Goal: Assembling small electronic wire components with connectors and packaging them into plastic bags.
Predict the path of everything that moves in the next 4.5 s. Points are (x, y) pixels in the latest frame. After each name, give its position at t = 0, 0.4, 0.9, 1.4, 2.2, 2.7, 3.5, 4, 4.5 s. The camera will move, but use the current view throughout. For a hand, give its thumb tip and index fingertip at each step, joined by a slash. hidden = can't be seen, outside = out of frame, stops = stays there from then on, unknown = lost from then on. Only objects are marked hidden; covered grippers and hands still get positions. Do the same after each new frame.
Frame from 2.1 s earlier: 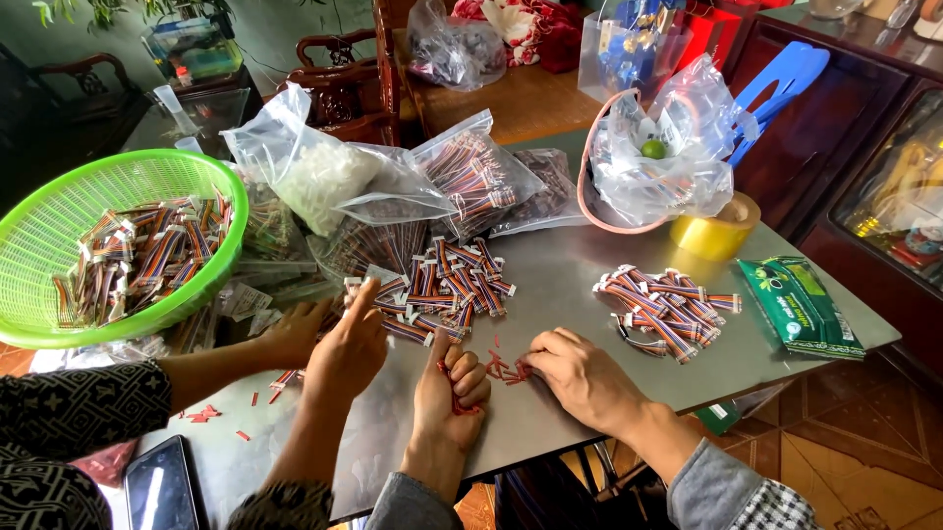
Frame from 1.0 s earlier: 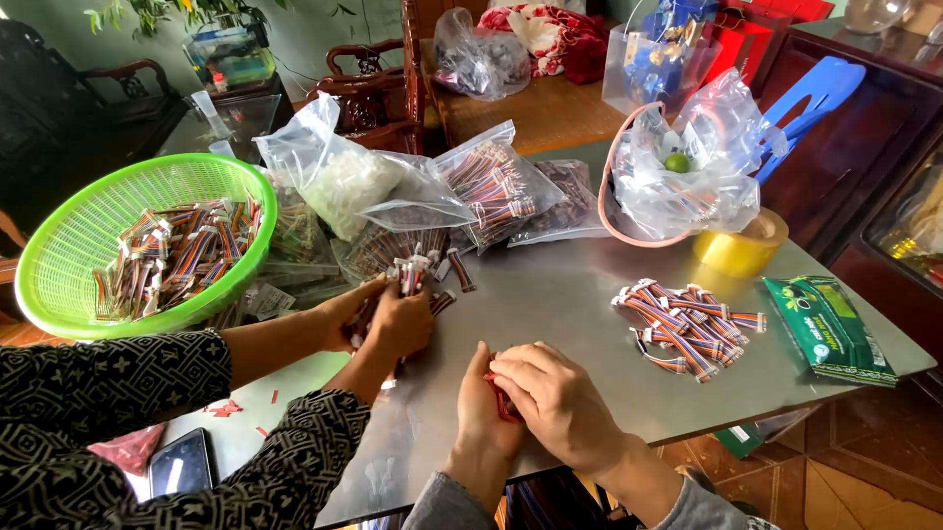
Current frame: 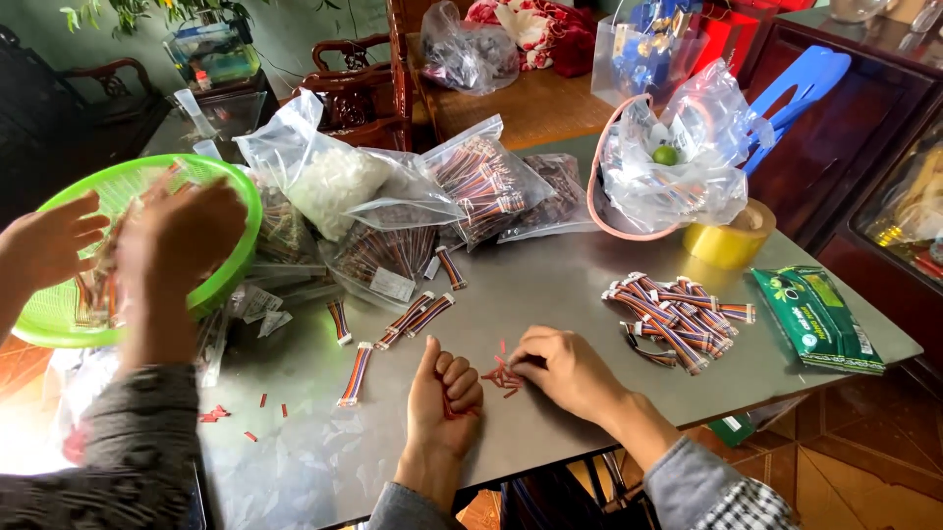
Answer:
small clear bag of red tubing pieces: (80, 427) (80, 427) (80, 427) (80, 427) (80, 427) (80, 427) (80, 427) (80, 427) (165, 347)
handful of red tubing pieces: (454, 405) (461, 400) (460, 391) (484, 383) (460, 403) (466, 408) (356, 482) (360, 474) (364, 466)
small cluster of red tubing pieces: (502, 375) hidden hidden hidden (521, 370) (503, 370) (500, 374) stops
left hand: (432, 338)/(438, 375) (439, 333)/(444, 370) (437, 334)/(449, 362) (461, 332)/(477, 362) (438, 333)/(442, 369) (440, 332)/(442, 377) (342, 387)/(341, 439) (152, 415)/(127, 422) (355, 372)/(352, 424)
right hand: (509, 369)/(511, 369) (510, 384)/(486, 366) (513, 368)/(517, 384) (482, 354)/(471, 345) (535, 399)/(531, 350) (518, 363)/(517, 364) (368, 356)/(361, 343) (124, 391)/(101, 379) (196, 282)/(166, 269)

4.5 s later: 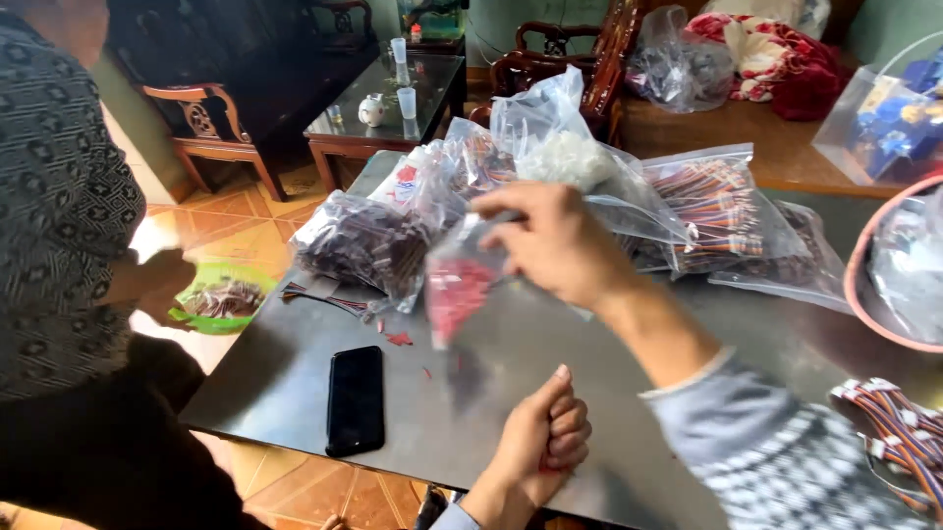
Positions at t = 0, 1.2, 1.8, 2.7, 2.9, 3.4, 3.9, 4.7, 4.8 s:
small clear bag of red tubing pieces: (461, 284) (670, 356) (638, 413) (652, 417) (657, 418) (661, 427) (677, 420) (595, 365) (585, 352)
left hand: (566, 367)/(548, 415) (555, 372)/(544, 418) (618, 268)/(611, 335) (662, 290)/(645, 349) (652, 290)/(673, 345) (677, 299)/(697, 354) (686, 355)/(720, 321) (576, 318)/(587, 282) (573, 311)/(576, 286)
right hand: (495, 232)/(471, 211) (693, 306)/(713, 317) (686, 379)/(648, 366) (696, 374)/(661, 367) (699, 375)/(661, 366) (694, 377)/(683, 386) (702, 362)/(672, 335) (727, 487)/(751, 406) (700, 498)/(747, 450)

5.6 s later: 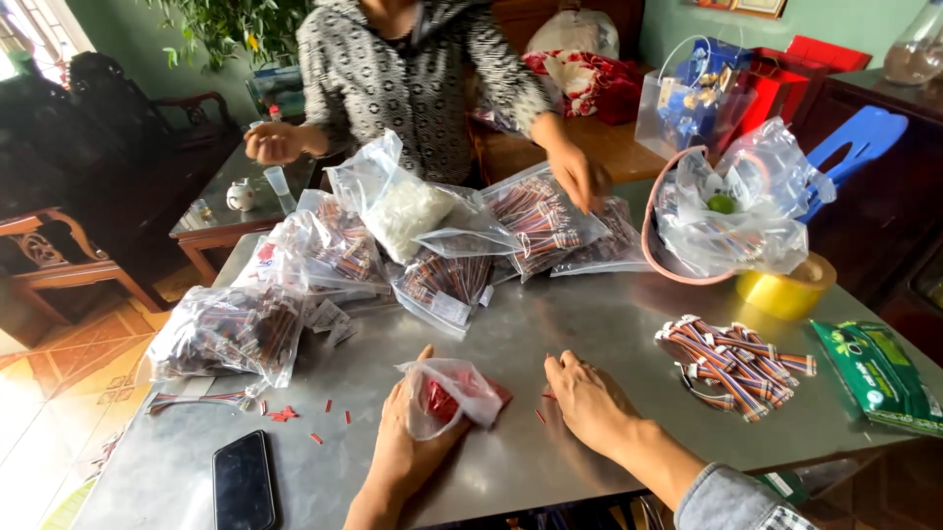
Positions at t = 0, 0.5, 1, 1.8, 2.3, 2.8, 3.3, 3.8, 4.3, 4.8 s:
small clear bag of red tubing pieces: (452, 395) (427, 373) (418, 363) (403, 350) (402, 345) (397, 354) (225, 300) stops
small cluster of red tubing pieces: (545, 403) (553, 397) (562, 388) (515, 362) (516, 371) (517, 382) (533, 390) (553, 397) stops
left hand: (472, 418)/(435, 355) (476, 407)/(439, 354) (472, 401)/(438, 363) (472, 392)/(444, 369) (469, 391)/(450, 368) (471, 398)/(446, 374) (471, 403)/(448, 370) (506, 430)/(482, 374) (570, 418)/(580, 401) (541, 414)/(548, 419)
right hand: (572, 386)/(553, 370) (476, 332)/(471, 333) (547, 353)/(536, 329) (540, 411)/(522, 379) (542, 396)/(515, 383) (548, 389)/(552, 399) (553, 374)/(549, 378) (596, 391)/(598, 388) (607, 389)/(607, 384) (608, 387)/(609, 385)

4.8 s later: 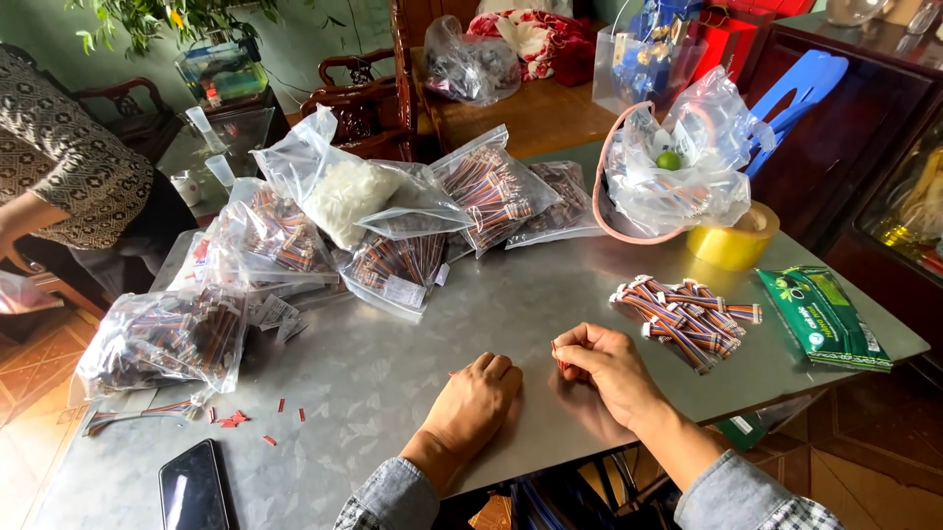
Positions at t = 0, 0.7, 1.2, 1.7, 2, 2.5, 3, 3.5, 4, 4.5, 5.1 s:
bunch of multicolored wires with white connectors: (685, 318) (685, 318) (685, 318) (685, 318) (685, 318) (685, 318) (685, 318) (685, 318) (685, 318) (685, 318) (656, 309)
clear zip bag of multicolored wires: (488, 188) (488, 188) (488, 188) (488, 188) (488, 188) (488, 188) (488, 188) (488, 188) (468, 293) (472, 340) (439, 368)
small cluster of red tubing pieces: (492, 372) (492, 372) (492, 372) (492, 372) (492, 372) (492, 372) (240, 416) (254, 425) stops
left hand: (496, 387)/(502, 391) (434, 360)/(447, 364) (455, 378)/(449, 380) (437, 371)/(433, 379) (325, 399)/(314, 404) (518, 410)/(496, 353) (371, 400)/(297, 372) (401, 396)/(356, 356) (397, 394)/(356, 355) (439, 429)/(390, 337) (400, 376)/(351, 335)
right hand: (558, 354)/(558, 351) (469, 356)/(460, 354) (500, 379)/(508, 382) (487, 388)/(497, 386) (523, 381)/(512, 378) (551, 356)/(543, 357) (539, 366)/(534, 372) (522, 195)/(559, 179) (430, 317)/(430, 335) (489, 346)/(529, 333) (628, 350)/(676, 272)

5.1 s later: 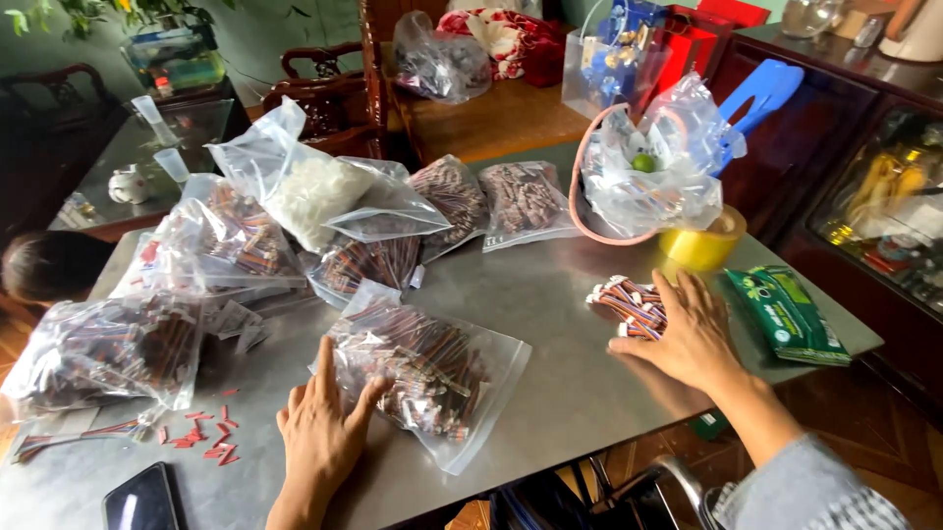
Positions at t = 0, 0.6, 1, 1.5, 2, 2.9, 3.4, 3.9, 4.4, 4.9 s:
bunch of multicolored wires with white connectors: (637, 308) (613, 294) (625, 296) (656, 293) (672, 324) (604, 307) (569, 310) (560, 330) (146, 403) outside
left hand: (383, 381)/(328, 339) (352, 383)/(315, 358) (343, 383)/(302, 356) (441, 422)/(439, 391) (637, 361)/(632, 355) (603, 319)/(622, 322) (594, 289)/(601, 301) (564, 306)/(568, 315) (144, 336)/(165, 340) outside
right hand: (611, 348)/(657, 271) (630, 311)/(625, 281) (619, 309)/(626, 287) (646, 303)/(644, 283) (653, 322)/(660, 307) (588, 311)/(599, 301) (564, 334)/(573, 280) (606, 308)/(583, 279) (663, 343)/(655, 319) unknown

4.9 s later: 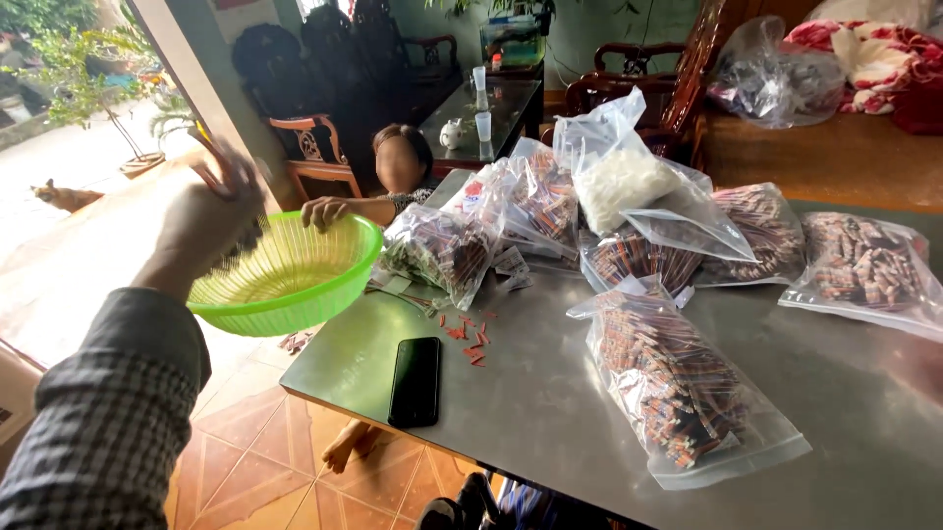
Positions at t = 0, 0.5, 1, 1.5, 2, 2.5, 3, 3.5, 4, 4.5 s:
clear zip bag of multicolored wires: (673, 383) (673, 383) (664, 380) (770, 354) (760, 351) (746, 360) (741, 377) (729, 382) (747, 328) (740, 307)
left hand: (216, 174)/(228, 150) (367, 218)/(354, 194) (634, 301)/(612, 308) (792, 256)/(747, 201) (684, 414)/(692, 418) (693, 422)/(692, 439) (685, 448)/(671, 455) (691, 426)/(677, 434) (700, 412)/(668, 407) (693, 409)/(665, 366)

